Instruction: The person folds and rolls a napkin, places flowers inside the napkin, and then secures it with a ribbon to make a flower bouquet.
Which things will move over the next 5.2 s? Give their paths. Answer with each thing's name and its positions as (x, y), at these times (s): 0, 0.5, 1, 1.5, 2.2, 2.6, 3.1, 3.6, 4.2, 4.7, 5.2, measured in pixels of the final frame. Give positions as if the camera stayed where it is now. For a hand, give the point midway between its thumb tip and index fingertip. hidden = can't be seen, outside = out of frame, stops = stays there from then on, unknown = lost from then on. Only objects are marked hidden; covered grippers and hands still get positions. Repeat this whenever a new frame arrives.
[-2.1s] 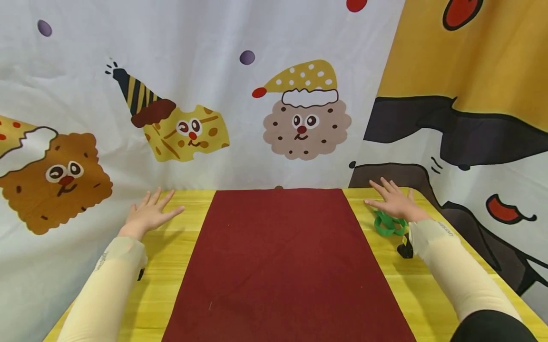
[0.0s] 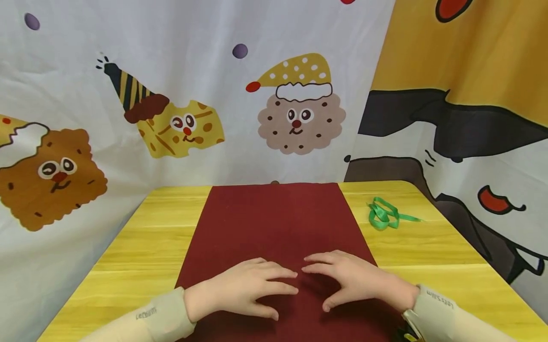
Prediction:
left hand: (289, 307) (289, 338) outside (278, 341) (280, 341) (280, 341) (280, 341) (278, 341) (279, 340) (279, 338) (271, 331)
right hand: (315, 292) (341, 323) (360, 337) (359, 339) (359, 333) (362, 323) (365, 311) (375, 300) (378, 280) (373, 263) (362, 248)

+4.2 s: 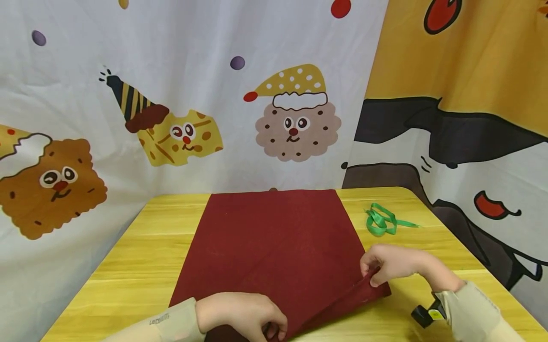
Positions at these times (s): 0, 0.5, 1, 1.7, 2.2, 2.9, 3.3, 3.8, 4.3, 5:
dark red cloth napkin: (277, 258) (276, 257) (275, 256) (272, 255) (268, 254) (264, 252) (262, 251) (257, 251) (255, 250) (252, 248)
left hand: outside outside (268, 338) (263, 328) (258, 325) (247, 310) (242, 302) (237, 295) (233, 289) (223, 277)
right hand: (375, 285) (370, 268) (359, 253) (344, 233) (329, 222) (307, 206) (300, 200) (289, 193) (283, 189) (269, 181)

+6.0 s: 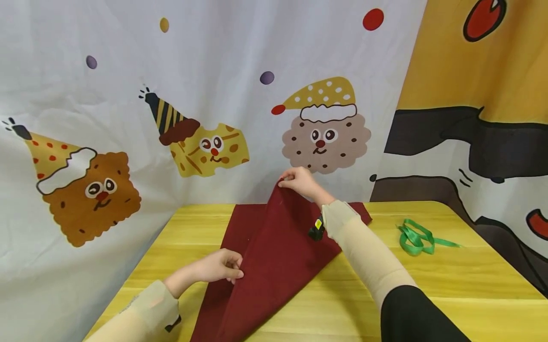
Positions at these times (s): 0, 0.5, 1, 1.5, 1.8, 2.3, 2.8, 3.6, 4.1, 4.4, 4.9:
dark red cloth napkin: (272, 256) (268, 255) (264, 253) (261, 251) (260, 251) (259, 251) stops
left hand: (239, 277) (233, 275) (229, 272) (223, 267) (221, 265) (218, 265) stops
right hand: (280, 183) (273, 183) (266, 182) (260, 180) (259, 179) (256, 181) (257, 180) (256, 177) (254, 177) (254, 179) (252, 190)

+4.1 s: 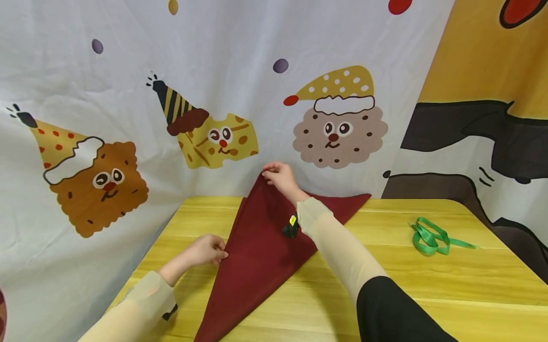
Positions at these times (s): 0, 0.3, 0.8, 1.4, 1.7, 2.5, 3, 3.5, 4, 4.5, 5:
right hand: (264, 171) (264, 174) (261, 184) (261, 190) (258, 195) (258, 194) (254, 209) (257, 218) (262, 227) (260, 248) (238, 304)

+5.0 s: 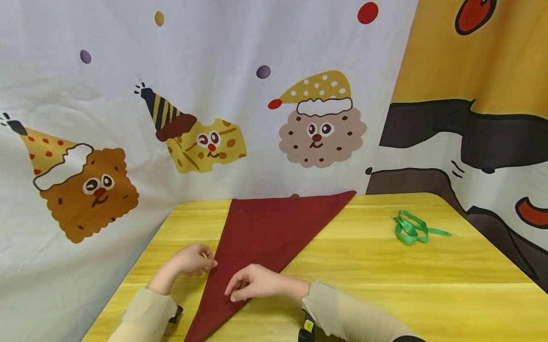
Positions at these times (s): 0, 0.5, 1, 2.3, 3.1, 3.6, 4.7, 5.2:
left hand: (214, 265) (212, 276) (207, 289) (208, 290) (207, 289) (204, 290) (204, 292) (209, 291)
right hand: (230, 299) (222, 321) (222, 332) (217, 331) (221, 318) (224, 303) (227, 294) (234, 272)

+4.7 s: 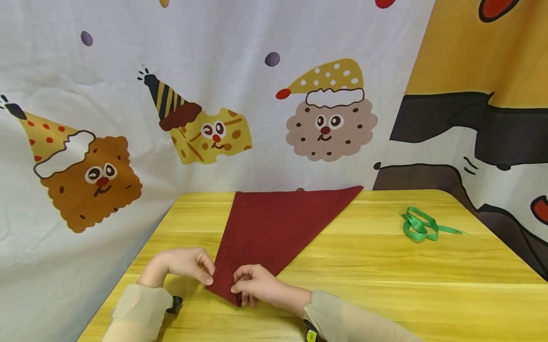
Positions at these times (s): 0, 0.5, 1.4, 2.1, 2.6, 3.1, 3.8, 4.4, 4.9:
left hand: (209, 286) (214, 286) (220, 290) (221, 293) (219, 293) (227, 283) (245, 268) (251, 267) (255, 270)
right hand: (232, 289) (240, 266) (244, 294) (246, 299) (247, 298) (247, 293) (247, 284) (257, 269) (253, 289)

